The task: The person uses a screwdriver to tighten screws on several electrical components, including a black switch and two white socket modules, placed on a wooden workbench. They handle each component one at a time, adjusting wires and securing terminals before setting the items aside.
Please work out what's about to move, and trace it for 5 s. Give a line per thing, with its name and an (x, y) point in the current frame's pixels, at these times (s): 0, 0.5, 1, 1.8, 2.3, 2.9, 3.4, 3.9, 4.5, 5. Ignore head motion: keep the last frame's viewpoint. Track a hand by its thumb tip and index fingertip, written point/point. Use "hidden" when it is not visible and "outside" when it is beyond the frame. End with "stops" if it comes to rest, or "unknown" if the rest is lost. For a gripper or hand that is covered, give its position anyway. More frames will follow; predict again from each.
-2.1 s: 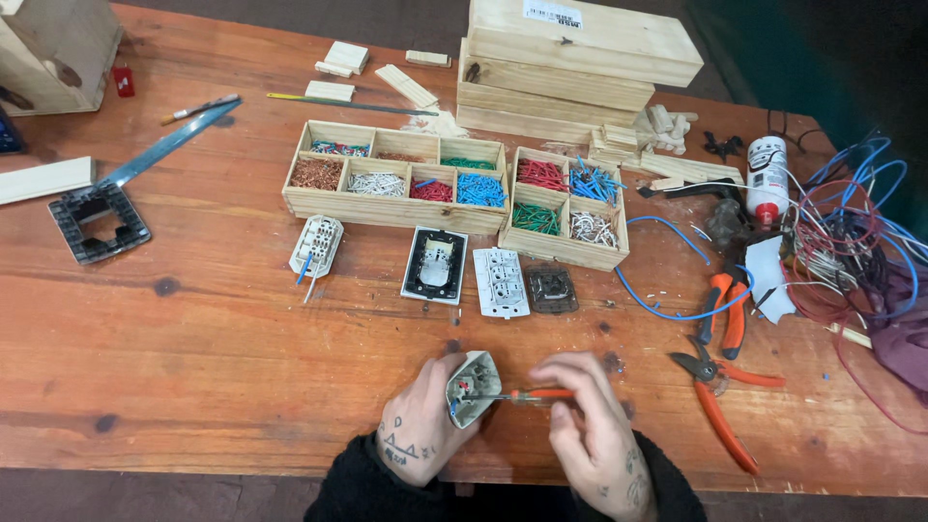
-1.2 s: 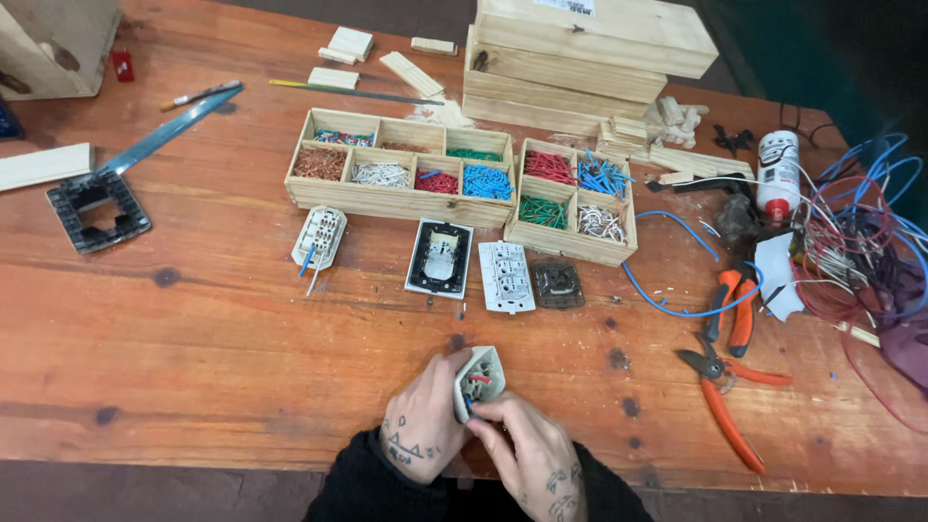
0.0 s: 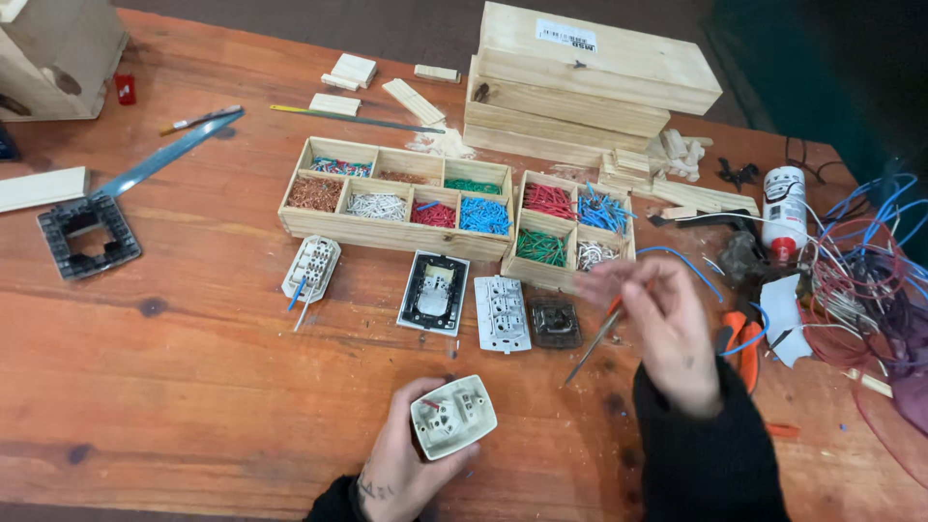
orange-handled screwdriver: (606, 326) (531, 400) (521, 402) (521, 409) (522, 409) (520, 405) (529, 406) stops
short red wire: (431, 406) (451, 410) (448, 416) (455, 413) (449, 429) (442, 439) stops
right hand: (620, 293)/(630, 277) (555, 391)/(555, 385) (543, 384)/(552, 382) (556, 397)/(559, 388) (561, 400)/(546, 382) (557, 403)/(550, 391) (563, 404)/(554, 384) (569, 397)/(555, 380) (570, 401)/(556, 386) (560, 415)/(552, 390)

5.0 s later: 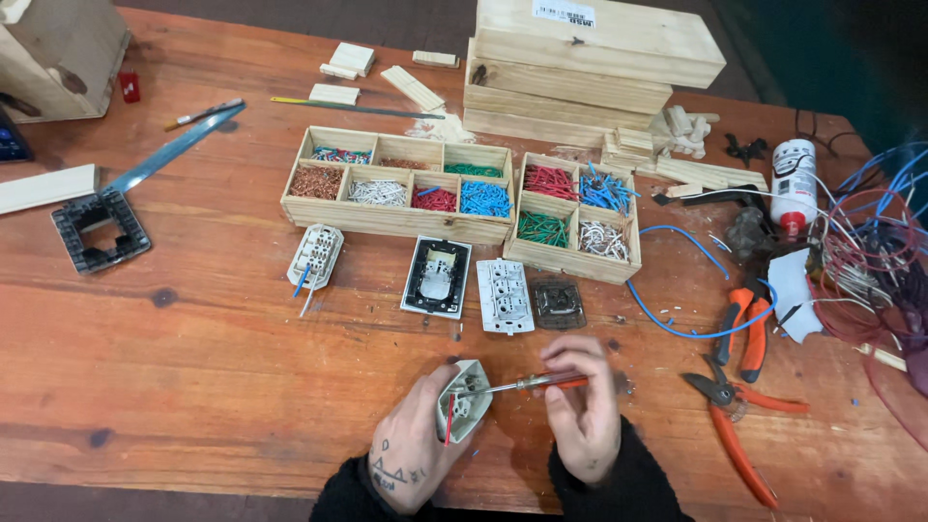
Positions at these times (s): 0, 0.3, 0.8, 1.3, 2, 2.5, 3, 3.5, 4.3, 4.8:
orange-handled screwdriver: (531, 383) (530, 382) (532, 392) (545, 423) (604, 278) (636, 203) (624, 278) (602, 291) (601, 306) (601, 310)
cream box-shaped socket: (464, 400) (465, 400) (468, 400) (468, 392) (474, 404) (475, 399) (382, 319) (374, 275) stops
white oblong socket module: (315, 257) (315, 257) (315, 257) (315, 257) (315, 257) (315, 257) (315, 257) (315, 257) (316, 257) (303, 280)
short red wire: (450, 419) (450, 418) (454, 419) (452, 412) (539, 268) hidden hidden hidden hidden hidden
left hand: (480, 418)/(457, 364) (483, 420)/(458, 366) (482, 428)/(457, 369) (464, 431)/(460, 371) (491, 429)/(465, 369) (482, 423)/(464, 369) (412, 342)/(367, 305) (395, 299)/(354, 271) (336, 285)/(292, 235) (323, 314)/(280, 270)
right hand: (561, 388)/(554, 364) (564, 380)/(559, 361) (564, 394)/(565, 383) (437, 441)/(452, 443) (560, 283)/(553, 270) (610, 201)/(615, 175) (607, 274)/(609, 267) (589, 282)/(589, 274) (606, 285)/(604, 271) (616, 283)/(612, 268)

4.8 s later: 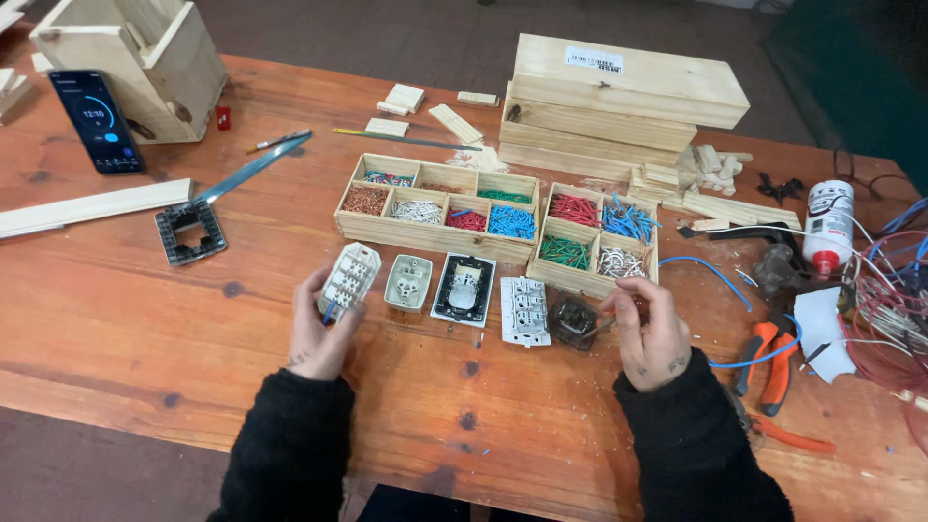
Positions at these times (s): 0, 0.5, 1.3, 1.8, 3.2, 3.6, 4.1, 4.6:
orange-handled screwdriver: (609, 320) (625, 334) (568, 375) (554, 380) (569, 369) (569, 374) (567, 368) (566, 379)
white oblong socket module: (348, 280) (448, 357) (492, 388) (487, 389) (492, 399) stops
short white wire: hidden (462, 430) (521, 439) (521, 447) (511, 473) stops
left hand: (362, 310)/(330, 270) (479, 395)/(442, 355) (513, 406)/(497, 365) (512, 404)/(495, 370) (511, 420)/(500, 375) stops
right hand: (623, 296)/(620, 283) (672, 315)/(664, 298) (596, 389)/(599, 366) (570, 394)/(579, 373) (588, 366)/(582, 352) (582, 362)/(588, 344) (580, 369)/(577, 343) (591, 383)/(585, 365)

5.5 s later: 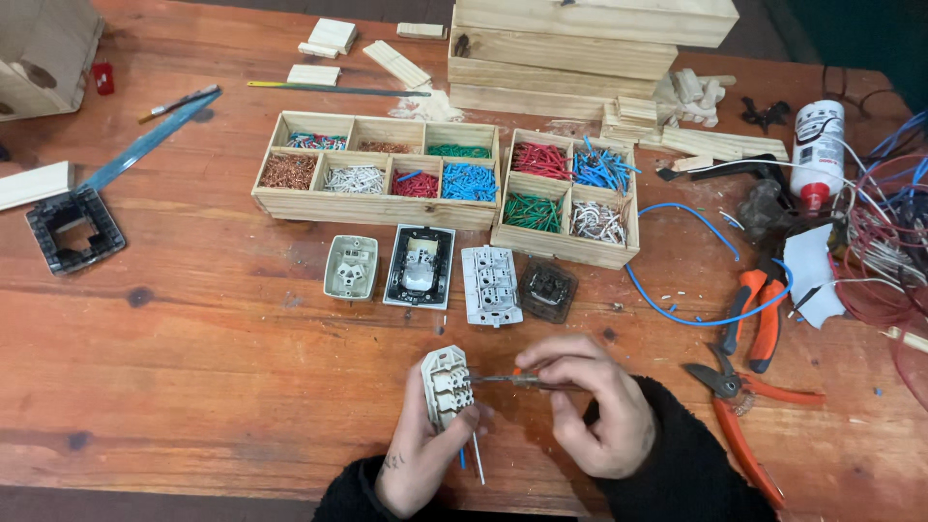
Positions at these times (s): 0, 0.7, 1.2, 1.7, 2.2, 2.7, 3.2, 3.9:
orange-handled screwdriver: (525, 380) (524, 386) (540, 390) (532, 380) (529, 372) (536, 378) (553, 383) (524, 393)
right hand: (555, 391)/(547, 371) (560, 407)/(547, 384) (582, 396)/(577, 383) (557, 380)/(550, 367) (559, 384)/(550, 360) (557, 382)/(550, 361) (602, 383)/(602, 364) (555, 399)/(556, 376)

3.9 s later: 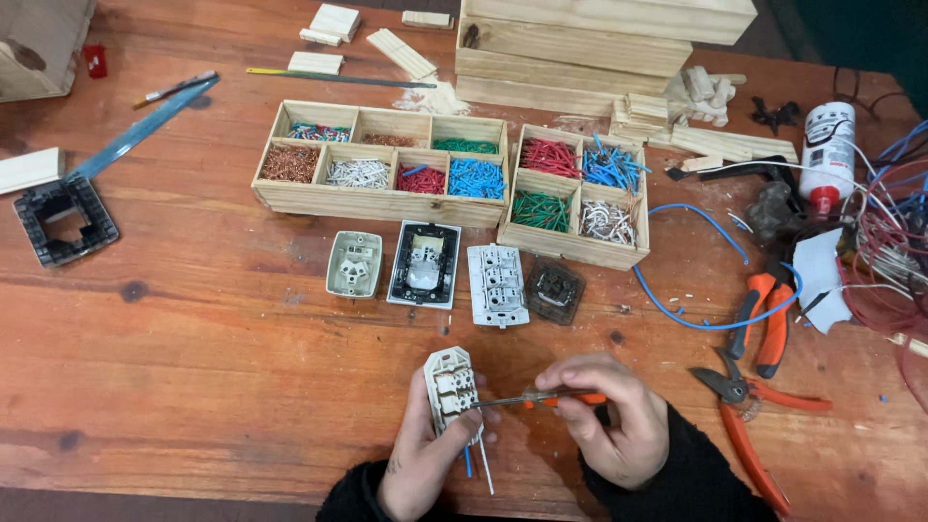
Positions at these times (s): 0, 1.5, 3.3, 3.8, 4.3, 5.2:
orange-handled screwdriver: (536, 397) (545, 394) (559, 386) (545, 395) (554, 382) (553, 387)
left hand: (475, 414)/(461, 371) (481, 403)/(457, 352) unknown
right hand: (568, 404)/(569, 380) (569, 387)/(549, 376) (576, 376)/(553, 364) (569, 378)/(554, 373) (584, 367)/(559, 360) (570, 394)/(560, 378)

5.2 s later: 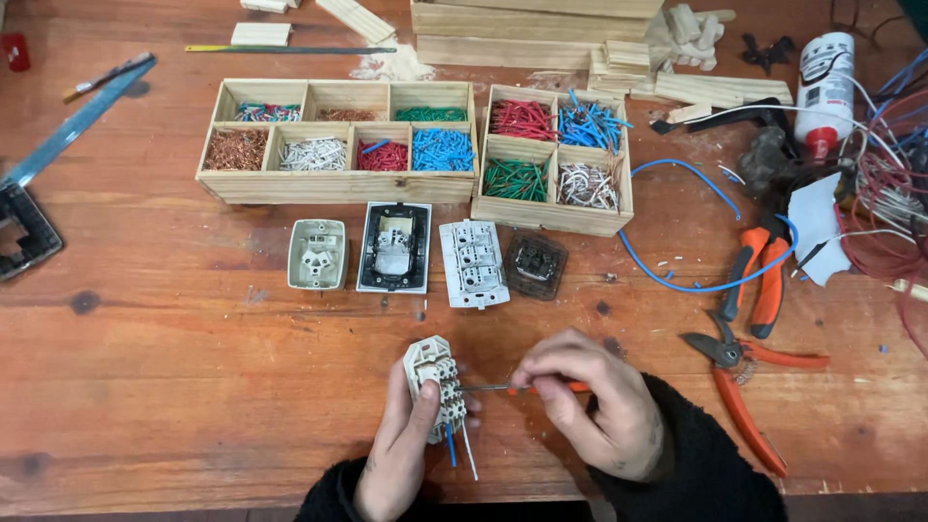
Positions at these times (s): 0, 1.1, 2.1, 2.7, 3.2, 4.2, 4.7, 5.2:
orange-handled screwdriver: (522, 387) (519, 402) (512, 407) (504, 409) (509, 403) (502, 405) (541, 370) hidden
white oblong socket module: (435, 384) (425, 380) (417, 374) (417, 374) (417, 373) (417, 379) (411, 383) (413, 390)
left hand: (427, 386)/(440, 356) (443, 410)/(425, 351) (438, 401)/(420, 349) (441, 399)/(419, 348) (436, 392)/(416, 344) (416, 385)/(417, 344) (422, 386)/(415, 346) (421, 397)/(420, 353)
right hand: (541, 394)/(529, 376) (549, 393)/(537, 388) (533, 414)/(512, 407) (527, 420)/(509, 405) (530, 408)/(511, 397) (534, 413)/(505, 400) (616, 371)/(617, 289) (457, 476)/(461, 472)

